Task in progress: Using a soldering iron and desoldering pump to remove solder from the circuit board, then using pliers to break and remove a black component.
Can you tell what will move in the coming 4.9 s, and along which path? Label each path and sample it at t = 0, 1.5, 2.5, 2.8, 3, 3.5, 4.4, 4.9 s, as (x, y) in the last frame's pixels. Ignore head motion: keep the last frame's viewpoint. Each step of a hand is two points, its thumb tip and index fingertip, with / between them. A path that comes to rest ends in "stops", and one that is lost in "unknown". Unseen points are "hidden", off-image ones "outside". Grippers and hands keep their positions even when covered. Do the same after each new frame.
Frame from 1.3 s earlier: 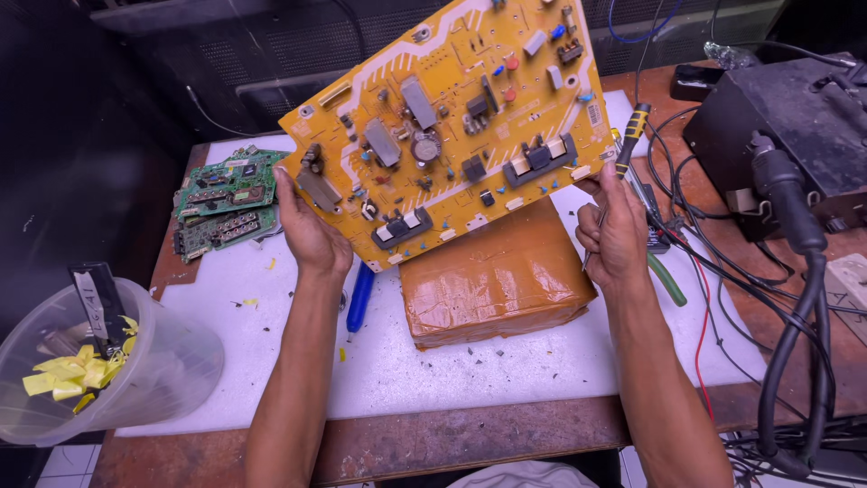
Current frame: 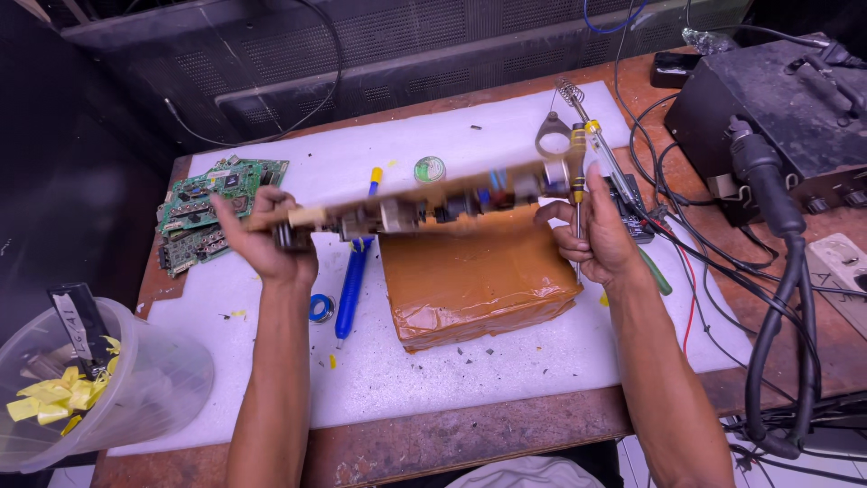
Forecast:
large green and yellow circuit board: (413, 206) (472, 290) stops
blue desoldering pump with yellow cap: (359, 255) (359, 255) (318, 160) (411, 256) (458, 290) (544, 326) (502, 108) (462, 101)
soldering iron with clear handle and yellow collar: (600, 144) (600, 144) (660, 162) (672, 173) (597, 224) (623, 240) (641, 281) (607, 277)
screwdriver with black and yellow handle: (577, 190) hidden (599, 279) stops
left hand: (213, 200)/(272, 199) (348, 282)/(348, 268) (318, 213)/(298, 201) (415, 263)/(411, 242) (470, 288)/(454, 261) (574, 368)/(534, 304) (425, 141)/(410, 143) (385, 119)/(433, 92)
right hand: (595, 164)/(543, 195) (594, 233)/(589, 217) (696, 185)/(672, 186) (727, 214)/(705, 187) (710, 246)/(639, 237) (678, 301)/(666, 270) (622, 288)/(623, 269) (594, 284)/(596, 266)

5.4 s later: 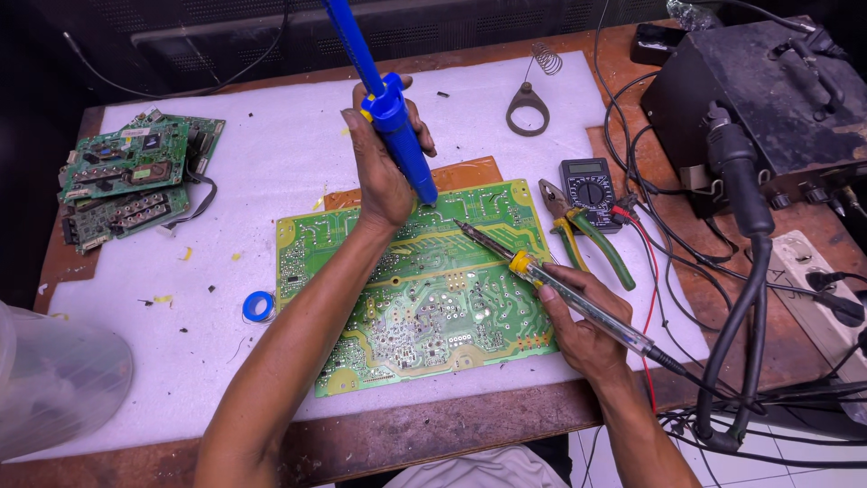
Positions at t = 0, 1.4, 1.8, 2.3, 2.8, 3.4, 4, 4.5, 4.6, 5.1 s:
blue desoldering pump with yellow cap: (386, 104) (414, 109) (464, 140) (439, 184) (473, 331) (523, 326) (345, 99) (405, 102) (403, 103) (402, 109)
soldering iron with clear handle and yellow collar: (553, 285) (544, 269) (554, 274) (674, 242) (590, 271) (557, 263) (556, 283) (553, 283) stops
left hand: (345, 115)/(400, 83) (385, 123)/(422, 75) (453, 151)/(477, 113) (471, 235)/(451, 168) (484, 322)/(463, 316) (508, 306)/(530, 305) (311, 114)/(359, 65) (389, 120)/(413, 76) (384, 121)/(412, 78) (386, 130)/(412, 85)
right hand: (547, 289)/(550, 268) (537, 271)/(540, 252) (545, 273)/(550, 259) (669, 259)/(682, 216) (622, 304)/(590, 269) (580, 287)/(554, 255) (545, 282)/(552, 262) stops

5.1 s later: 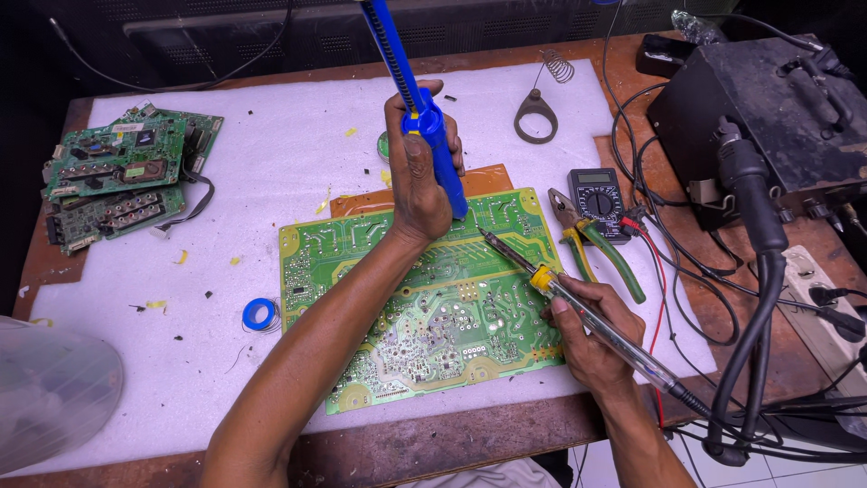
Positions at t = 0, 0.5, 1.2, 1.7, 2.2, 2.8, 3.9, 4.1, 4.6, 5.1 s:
blue desoldering pump with yellow cap: (423, 117) (433, 120) (412, 113) (420, 114) (467, 129) (468, 293) (464, 187) (418, 127) (448, 141) (448, 144)
soldering iron with clear handle and yellow collar: (569, 300) (567, 301) (566, 300) (567, 298) (569, 304) (679, 280) (630, 304) (597, 326) (587, 323) (585, 319)
left hand: (413, 141)/(435, 93) (422, 141)/(446, 93) (400, 133)/(423, 86) (408, 136)/(428, 87) (464, 145)/(483, 106) (459, 292)/(463, 288) (488, 217)/(481, 169) (384, 145)/(437, 106) (438, 162)/(459, 123) (438, 165)/(460, 124)
right hand: (558, 300)/(565, 280) (557, 301)/(563, 281) (558, 304)/(564, 281) (558, 298)/(563, 277) (562, 304)/(565, 283) (690, 295)/(690, 259) (611, 303)/(623, 281) (576, 319)/(584, 303) (573, 323)/(579, 303) (574, 319)/(578, 300)

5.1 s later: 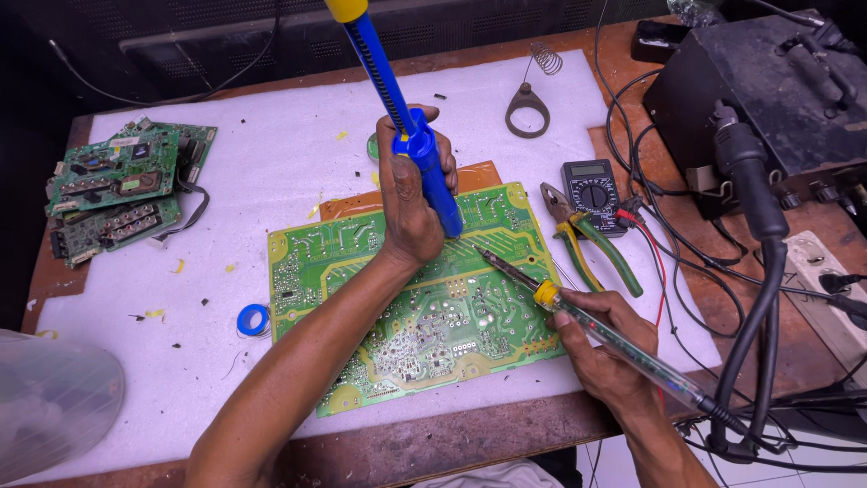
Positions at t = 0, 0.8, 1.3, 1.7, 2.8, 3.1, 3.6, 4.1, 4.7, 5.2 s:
blue desoldering pump with yellow cap: (416, 141) (414, 141) (408, 146) (411, 148) (428, 149) (423, 146) (425, 144) (495, 210) (471, 288) (527, 357)
soldering iron with clear handle and yellow collar: (574, 314) (573, 324) (570, 325) (573, 322) (574, 314) (572, 315) (573, 315) (601, 336) (693, 276) (645, 297)
left hand: (402, 163)/(431, 120) (400, 167)/(429, 121) (392, 174)/(426, 122) (394, 176)/(429, 126) (410, 172)/(443, 124) (407, 168)/(437, 120) (409, 165)/(439, 120) (494, 240)/(516, 181) (467, 285)/(460, 280) (523, 338)/(523, 335)
right hand: (562, 314)/(567, 295) (557, 329)/(566, 309) (555, 330)/(565, 310) (561, 323)/(569, 305) (561, 315)/(568, 298) (559, 318)/(566, 300) (560, 316)/(566, 298) (604, 340)/(597, 319) (696, 294)/(708, 259) (655, 329)/(648, 288)

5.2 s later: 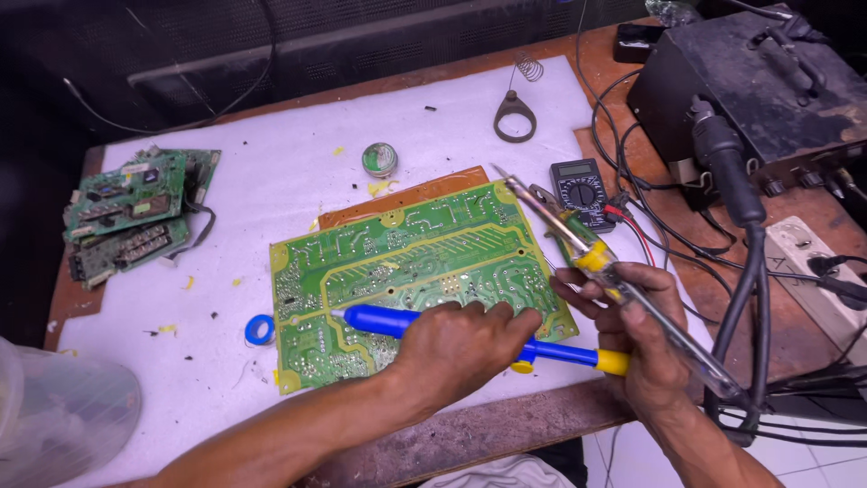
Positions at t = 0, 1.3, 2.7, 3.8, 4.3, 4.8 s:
blue desoldering pump with yellow cap: (515, 347) (407, 133) (416, 147) (423, 147) (425, 145) (417, 139)
soldering iron with clear handle and yellow collar: (618, 282) (573, 306) (564, 302) (562, 290) stops
left hand: (511, 330)/(510, 326) (373, 148)/(421, 112) (403, 170)/(432, 129) (403, 164)/(442, 124) (402, 163)/(443, 122) (394, 161)/(431, 113)
right hand: (628, 311)/(621, 274) (557, 301)/(564, 289) (549, 299)/(559, 287) (545, 288)/(547, 278) stops

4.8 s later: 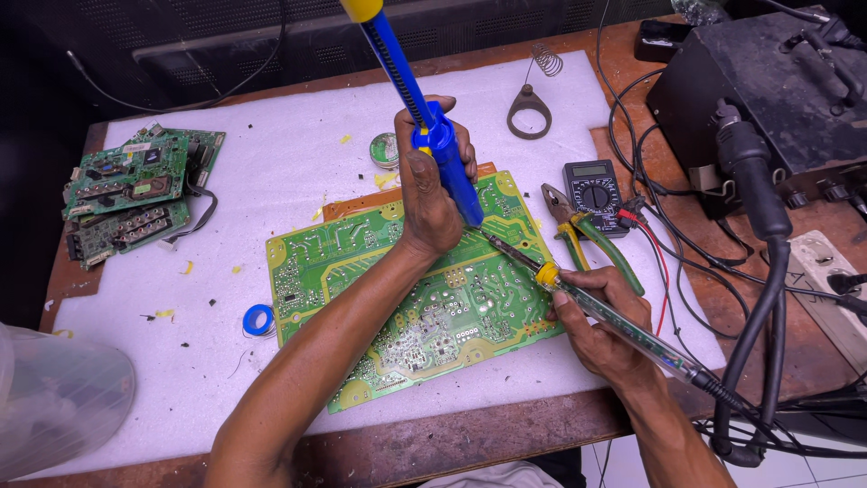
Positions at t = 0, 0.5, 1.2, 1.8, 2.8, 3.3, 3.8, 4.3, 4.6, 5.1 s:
blue desoldering pump with yellow cap: (433, 133) (433, 133) (419, 181) (477, 341) (393, 77) (406, 88) (399, 93) (414, 93) (419, 94) (419, 88)
soldering iron with clear handle and yellow collar: (576, 296) (574, 299) (690, 285) (567, 289) (568, 265) (561, 269) (561, 272) (566, 263) stops
left hand: (409, 156)/(450, 106) (406, 151)/(448, 108) (456, 229)/(438, 171) (468, 318)/(474, 321) (385, 85)/(412, 52) (397, 98)/(414, 60) (393, 106)/(408, 69) (410, 105)/(424, 69) (414, 105)/(430, 72) (415, 103)/(426, 62)
right hand: (559, 291)/(561, 278) (559, 290)/(562, 277) (676, 286)/(696, 266) (590, 322)/(564, 283) (546, 255)/(559, 245) (546, 262)/(556, 250) (549, 267)/(557, 256) (552, 255)/(557, 247) stops

